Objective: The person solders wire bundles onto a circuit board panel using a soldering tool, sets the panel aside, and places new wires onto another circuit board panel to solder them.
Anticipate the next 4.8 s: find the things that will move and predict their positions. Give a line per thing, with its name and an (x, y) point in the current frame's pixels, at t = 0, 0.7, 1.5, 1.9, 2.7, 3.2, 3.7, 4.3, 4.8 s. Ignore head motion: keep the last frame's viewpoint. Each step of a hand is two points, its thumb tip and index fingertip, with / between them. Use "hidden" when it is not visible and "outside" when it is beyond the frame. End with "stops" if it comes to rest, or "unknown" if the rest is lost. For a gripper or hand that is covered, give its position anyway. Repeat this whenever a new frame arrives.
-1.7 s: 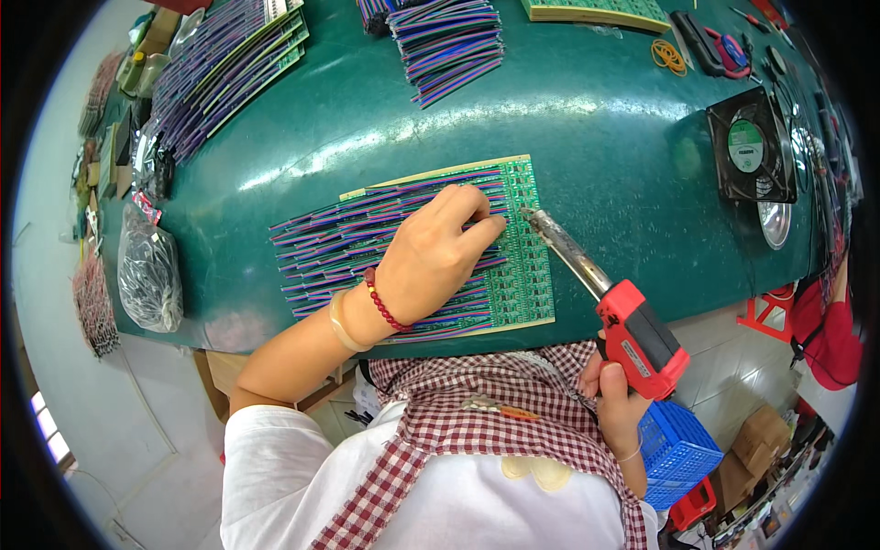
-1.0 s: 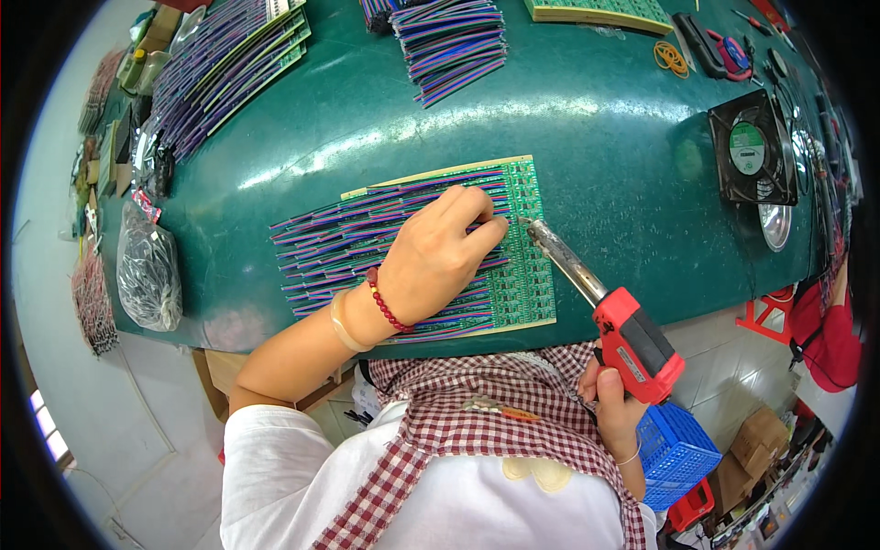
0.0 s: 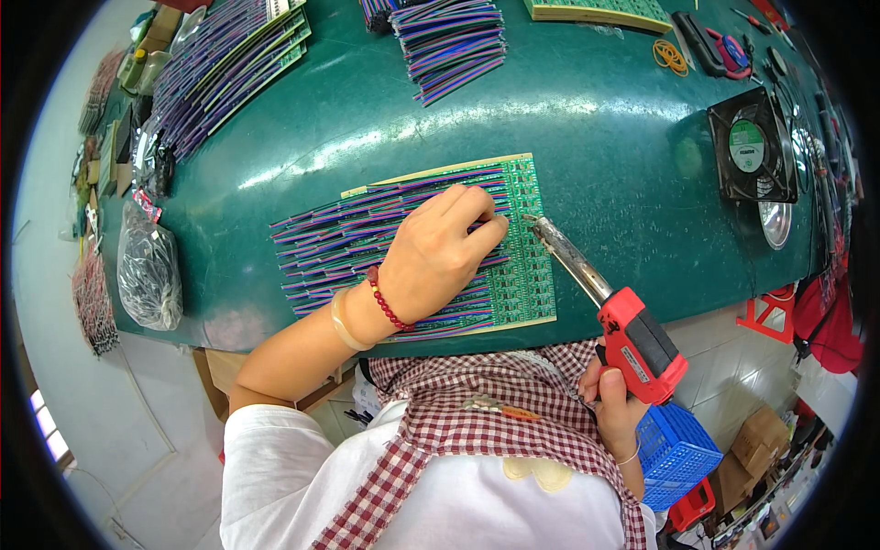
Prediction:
red and black soldering gun: (626, 322) (646, 327) (617, 325) (619, 327) (622, 333) (629, 335) (644, 332) stops
left hand: (482, 237)/(500, 226) (484, 244)/(491, 237) (482, 246)/(504, 234) (484, 246)/(504, 235) (484, 248)/(504, 237) (485, 249)/(508, 237) (475, 272)/(479, 256) (491, 283)/(493, 276) (500, 263)/(497, 257)
right hand: (605, 371)/(603, 336) (629, 376)/(620, 340) (594, 373)/(596, 345) (597, 374)/(596, 345) (604, 379)/(596, 361) (609, 383)/(605, 348) (622, 379)/(615, 343) stops

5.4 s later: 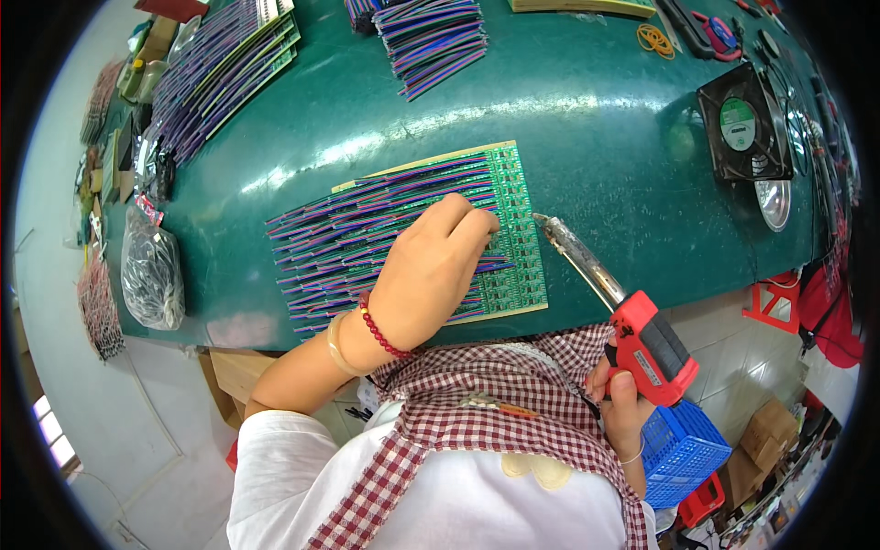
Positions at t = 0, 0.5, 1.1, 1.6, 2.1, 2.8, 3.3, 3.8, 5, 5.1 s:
red and black soldering gun: (638, 324) (617, 323) (621, 325) (622, 328) (614, 331) (629, 333) (634, 336) (629, 337) (619, 335) (615, 335)
right hand: (617, 373)/(611, 336) (599, 373)/(595, 343) (600, 375)/(595, 349) (599, 378)/(595, 352) (597, 379)/(590, 362) (608, 383)/(604, 344) (614, 382)/(605, 358) (609, 388)/(603, 348) (601, 385)/(595, 364) (593, 385)/(593, 360)

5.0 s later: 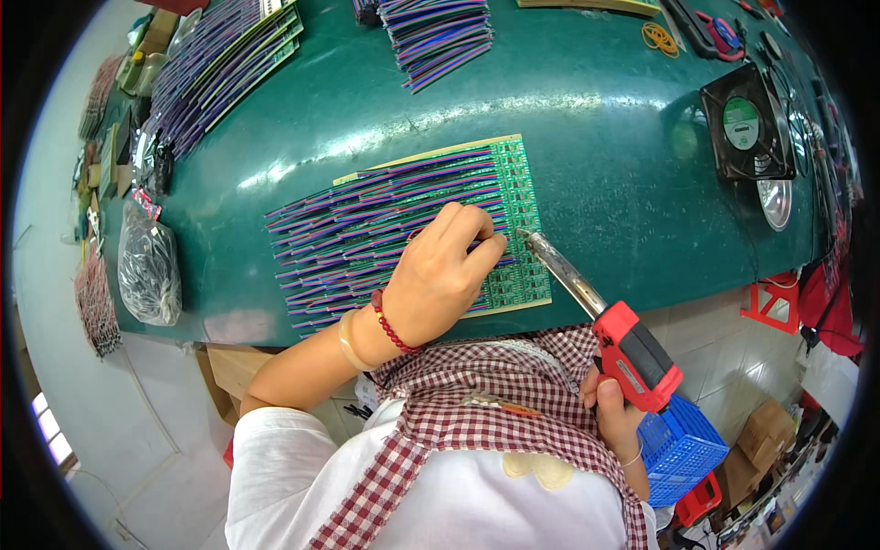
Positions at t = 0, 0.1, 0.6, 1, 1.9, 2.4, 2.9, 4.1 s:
red and black soldering gun: (619, 333) (614, 333) (618, 332) (626, 337) (621, 341) (636, 339) (645, 336) (659, 339)
multicolored ribbon wire: hidden hidden hidden hidden hidden hidden (497, 266) (494, 204)
left hand: (480, 255)/(499, 242) (480, 255)/(498, 242) (484, 254)/(501, 243) (485, 254)/(499, 243) (482, 262)/(500, 249) (483, 266)/(500, 248) (488, 275)/(490, 267) (486, 236)/(495, 220)
right hand: (599, 383)/(594, 362) (592, 383)/(592, 358) (594, 383)/(594, 352) (601, 387)/(598, 352) (600, 388)/(597, 362) (614, 388)/(611, 347) (620, 387)/(617, 345) (638, 385)/(631, 345)

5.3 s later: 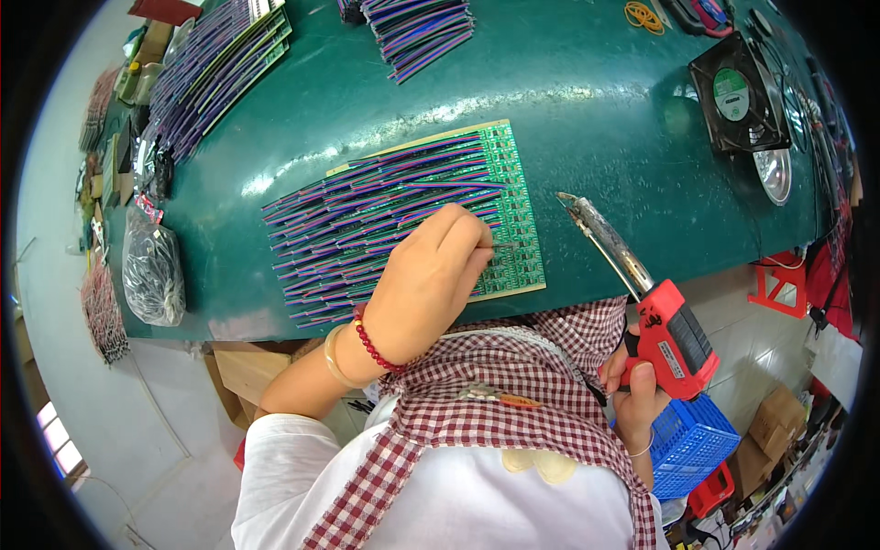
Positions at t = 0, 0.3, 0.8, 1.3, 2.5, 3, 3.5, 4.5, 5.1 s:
red and black soldering gun: (664, 313) (644, 327) (625, 329) (624, 329) (616, 334) (615, 334) (620, 335) (624, 336) (627, 334)
right hand: (642, 363)/(634, 323) (621, 377)/(615, 337) (605, 377)/(596, 371) (600, 378)/(593, 379) (592, 385)/(587, 363) (592, 386)/(590, 363) (597, 388)/(598, 356) (602, 389)/(598, 354) (603, 387)/(602, 349)

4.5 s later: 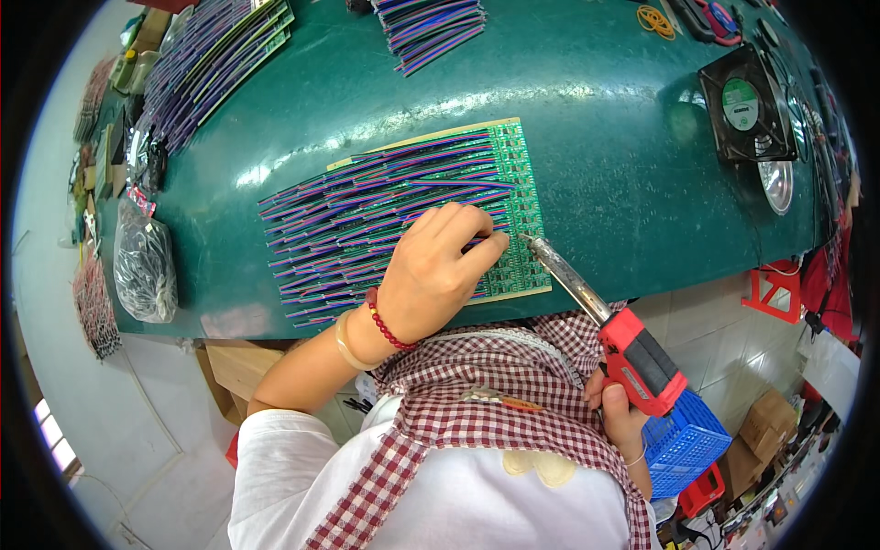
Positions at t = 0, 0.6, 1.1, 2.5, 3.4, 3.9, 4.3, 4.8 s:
red and black soldering gun: (626, 338) (629, 336) (621, 339) (667, 336) (620, 339) (618, 342) stops
left hand: (481, 251)/(501, 240) (483, 253)/(504, 238) (485, 255)/(504, 241) (497, 220)/(505, 212) (490, 264)/(507, 248) (487, 264)/(506, 250) unknown
right hand: (604, 392)/(599, 356) (604, 389)/(603, 351) (600, 388)/(596, 372) (649, 388)/(637, 340) (599, 389)/(592, 366) (598, 390)/(591, 362) (602, 394)/(591, 371) (600, 394)/(595, 363)

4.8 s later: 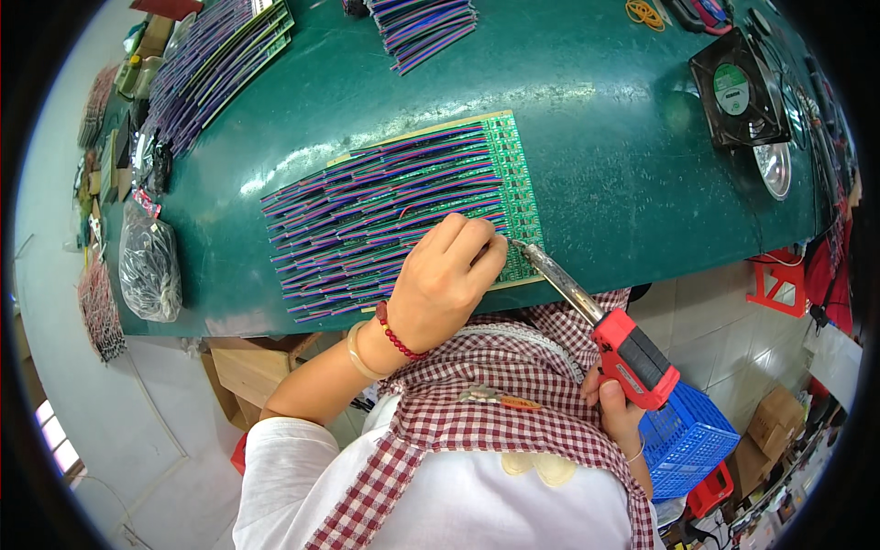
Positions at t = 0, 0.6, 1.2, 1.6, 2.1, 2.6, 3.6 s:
red and black soldering gun: (619, 337) (632, 336) (650, 329) (651, 329) (642, 341) (619, 343) (622, 349)
multicolored ribbon wire: (455, 179) (455, 179) (485, 180) (485, 180) (475, 253) stops
left hand: (482, 256)/(499, 241) (487, 263)/(502, 248) (474, 185)/(471, 180) (470, 171)/(473, 171) (479, 264)/(494, 253) stops
right hand: (599, 386)/(594, 355) (615, 380)/(602, 368) (632, 376)/(616, 350) (630, 377)/(622, 339) (625, 390)/(615, 355) (599, 391)/(594, 360) (599, 397)/(590, 390)

